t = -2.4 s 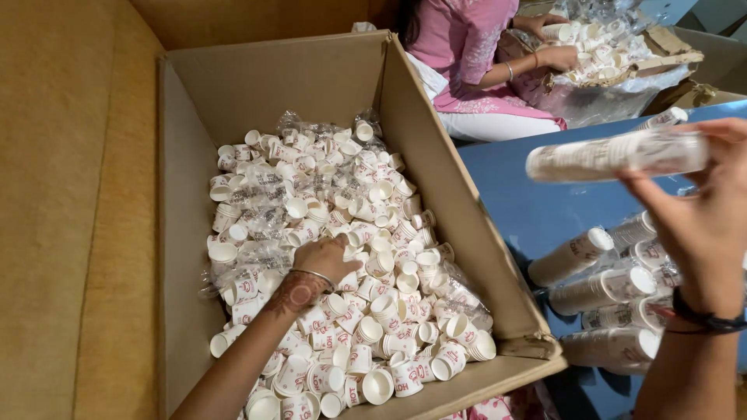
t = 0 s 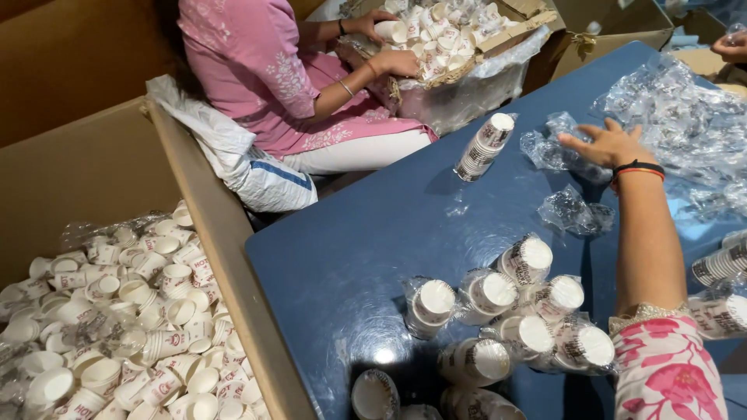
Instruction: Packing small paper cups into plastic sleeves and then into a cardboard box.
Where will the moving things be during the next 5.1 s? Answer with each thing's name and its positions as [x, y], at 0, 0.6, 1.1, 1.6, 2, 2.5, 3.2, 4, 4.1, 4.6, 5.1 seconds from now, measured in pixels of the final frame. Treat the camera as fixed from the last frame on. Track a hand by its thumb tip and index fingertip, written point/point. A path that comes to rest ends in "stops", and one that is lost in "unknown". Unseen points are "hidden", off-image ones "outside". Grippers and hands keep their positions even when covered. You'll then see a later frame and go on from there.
bunch of clear plastic sleeves: [560, 147] [506, 201] [420, 209] [196, 298] [147, 315] stops
tall stack of white paper cups: hidden hidden hidden hidden hidden hidden [269, 317] [296, 341] [298, 340] [293, 330] [284, 324]
right hand: [557, 141]/[578, 125] [517, 188]/[518, 176] [476, 178]/[455, 154] [297, 275]/[282, 239] [325, 337]/[316, 331] [327, 346]/[323, 338] [340, 362]/[331, 357] [348, 397]/[340, 376] [342, 402]/[334, 373] [305, 335]/[292, 310] [305, 323]/[282, 314]

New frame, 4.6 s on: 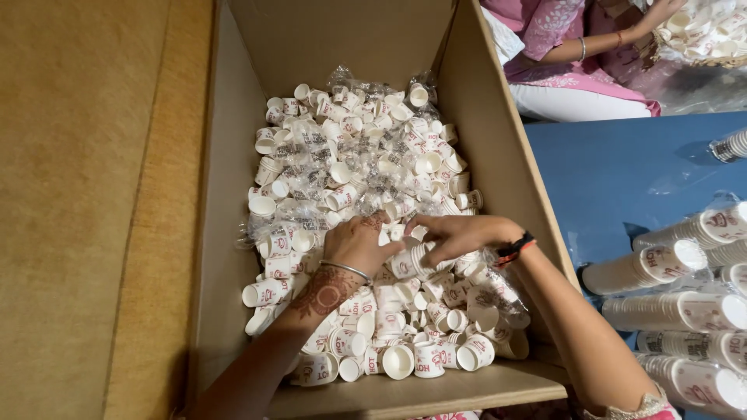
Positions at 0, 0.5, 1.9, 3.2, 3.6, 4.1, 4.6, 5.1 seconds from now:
tall stack of white paper cups: [411, 260] [411, 252] [389, 240] stops
left hand: [405, 247]/[379, 242] [419, 269]/[404, 227] [414, 250]/[400, 217] [400, 254]/[394, 219] [397, 249]/[380, 225] [397, 251]/[372, 239] [398, 253]/[378, 236] [400, 253]/[390, 221]
right hand: [427, 268]/[409, 242] [438, 256]/[413, 241] [414, 221]/[411, 234] [416, 245]/[408, 247] [436, 253]/[417, 255] [436, 256]/[430, 260] [425, 265]/[432, 270] [429, 257]/[423, 249]

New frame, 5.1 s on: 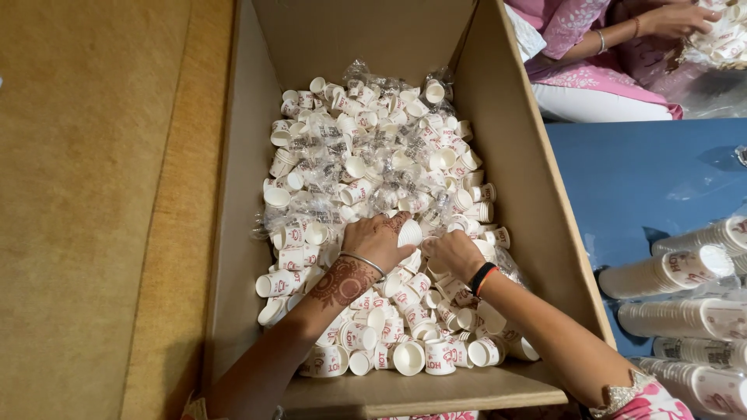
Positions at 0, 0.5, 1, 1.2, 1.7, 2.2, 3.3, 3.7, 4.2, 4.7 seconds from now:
short stack of white paper cups: [434, 259] [445, 226] [439, 207] hidden hidden hidden hidden hidden hidden hidden
left hand: [414, 250]/[404, 216] [414, 253]/[408, 215] [423, 245]/[419, 206] [430, 243]/[418, 196] [412, 247]/[400, 198] [420, 261]/[415, 208] [413, 270]/[407, 223] [411, 269]/[414, 220] stops
right hand: [440, 254]/[435, 247] [452, 232]/[442, 201] [447, 214]/[437, 194] [450, 212]/[433, 198] [462, 236]/[458, 232] [458, 250]/[458, 245] [433, 233]/[433, 241] [452, 229]/[454, 226] [435, 231]/[428, 238] [433, 236]/[434, 241]

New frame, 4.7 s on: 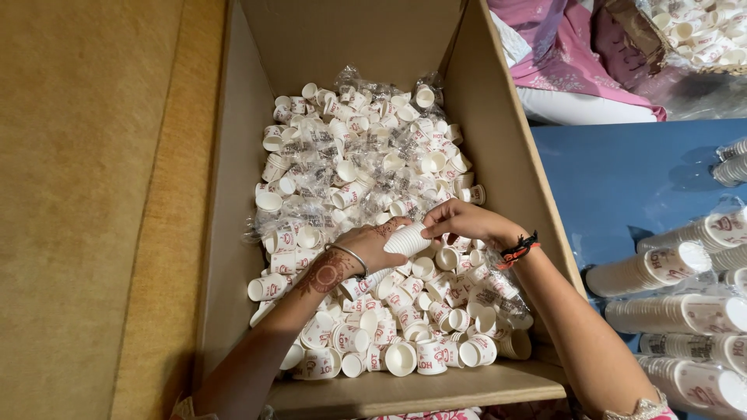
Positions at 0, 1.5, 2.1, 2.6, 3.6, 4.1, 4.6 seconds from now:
tall stack of white paper cups: [393, 250] [425, 192] [440, 184] [438, 183] [445, 179] [441, 183] [455, 153]
clear printed plastic sleeve: hidden [354, 222] [354, 222] [356, 216] [394, 209] [390, 220] [392, 199]
left hand: [406, 265]/[408, 221] [339, 220]/[319, 205] [350, 247]/[356, 238] [338, 251]/[353, 216] [376, 192]/[382, 180] [376, 197]/[381, 203] [394, 206]/[388, 187]
right hand: [425, 236]/[426, 241] [418, 218]/[444, 149] [432, 204]/[468, 143] [431, 204]/[468, 141] [435, 200]/[478, 136] [432, 204]/[474, 141] [443, 179]/[498, 122]

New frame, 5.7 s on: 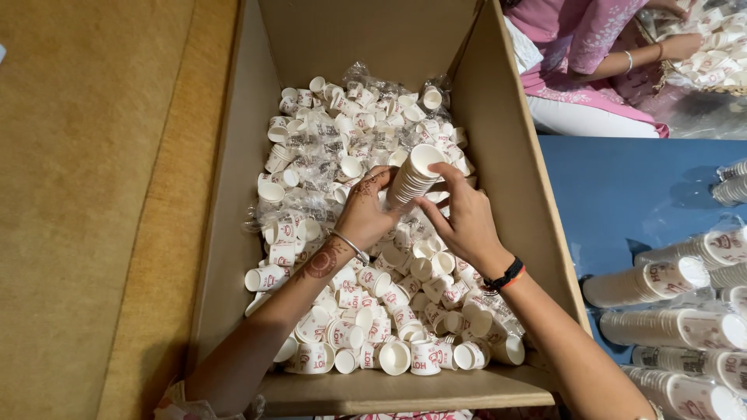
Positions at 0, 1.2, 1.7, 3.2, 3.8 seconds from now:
tall stack of white paper cups: [411, 181] [396, 195] [395, 222] [421, 234] [405, 217]
clear printed plastic sleeve: [397, 210] [386, 185] [395, 224] [421, 236] [406, 220]
left hand: [403, 209]/[399, 169] [408, 239]/[448, 212] [399, 205]/[412, 170] [434, 227]/[424, 208] [388, 172]/[392, 185]
right hand: [417, 202]/[439, 162] [419, 244]/[423, 243] [400, 230]/[411, 207] [442, 198]/[430, 186] [433, 201]/[429, 154]

